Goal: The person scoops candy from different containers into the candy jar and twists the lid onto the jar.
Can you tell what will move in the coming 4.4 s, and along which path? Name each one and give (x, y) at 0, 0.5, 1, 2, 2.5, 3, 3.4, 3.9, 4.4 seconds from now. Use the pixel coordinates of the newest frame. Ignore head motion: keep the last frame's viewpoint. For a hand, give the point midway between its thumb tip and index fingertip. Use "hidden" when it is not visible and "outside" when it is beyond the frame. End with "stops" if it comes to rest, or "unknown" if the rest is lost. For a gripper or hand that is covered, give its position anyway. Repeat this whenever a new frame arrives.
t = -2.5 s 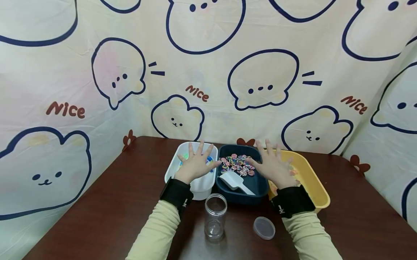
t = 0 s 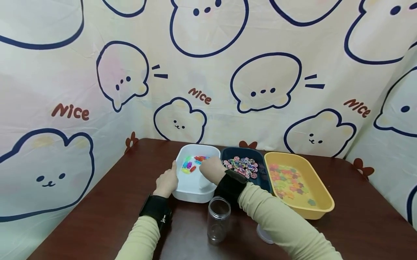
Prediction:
white plastic scoop: hidden hidden (203, 161) hidden hidden (193, 160) (194, 158) (198, 150) (239, 158)
scoopful of gummy bear candies: hidden hidden hidden hidden hidden (192, 159) (194, 160) (198, 151) (240, 160)

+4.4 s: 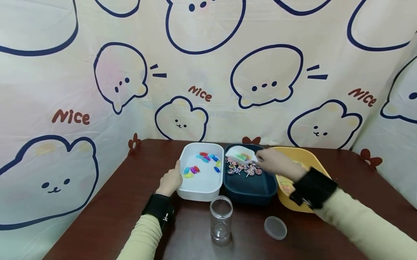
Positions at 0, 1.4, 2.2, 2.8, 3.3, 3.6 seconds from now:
white plastic scoop: (242, 155) (276, 202) (270, 200) (275, 197) (273, 198) (279, 178)
clear plastic jar: (221, 220) (221, 220) (240, 217) (247, 218) stops
scoopful of gummy bear candies: (243, 157) (276, 204) (271, 202) (246, 229) stops
left hand: (185, 167) (214, 209) (246, 212) (253, 217) (251, 214) (240, 200)
right hand: (262, 165) (305, 209) (299, 199) (306, 197) (307, 199) (305, 184)

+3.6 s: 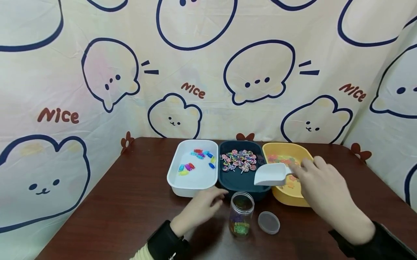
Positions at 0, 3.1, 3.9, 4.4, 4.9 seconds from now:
white plastic scoop: (272, 174) hidden (237, 150) (242, 149) (249, 148)
scoopful of swirl lollipops: hidden hidden (236, 148) (241, 147) (249, 145)
left hand: (234, 197) (228, 170) stops

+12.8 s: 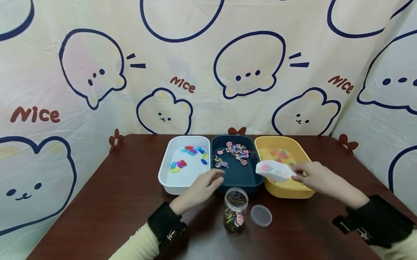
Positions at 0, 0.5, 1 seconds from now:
white plastic scoop: (275, 171) (263, 189) (264, 189)
scoopful of pastel flower candies: (268, 168) (260, 192) (252, 197)
left hand: (232, 175) (243, 202) (246, 202)
right hand: (300, 176) (288, 189) (291, 185)

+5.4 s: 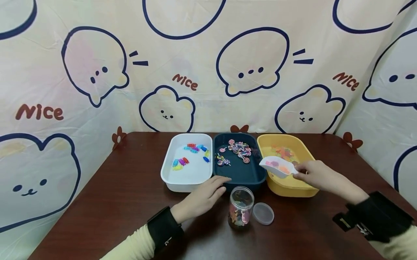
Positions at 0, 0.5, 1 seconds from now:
white plastic scoop: (278, 167) (269, 187) (267, 186)
scoopful of pastel flower candies: (277, 166) (268, 188) (265, 189)
left hand: (236, 183) (247, 196) (247, 197)
right hand: (303, 178) (295, 188) (295, 183)

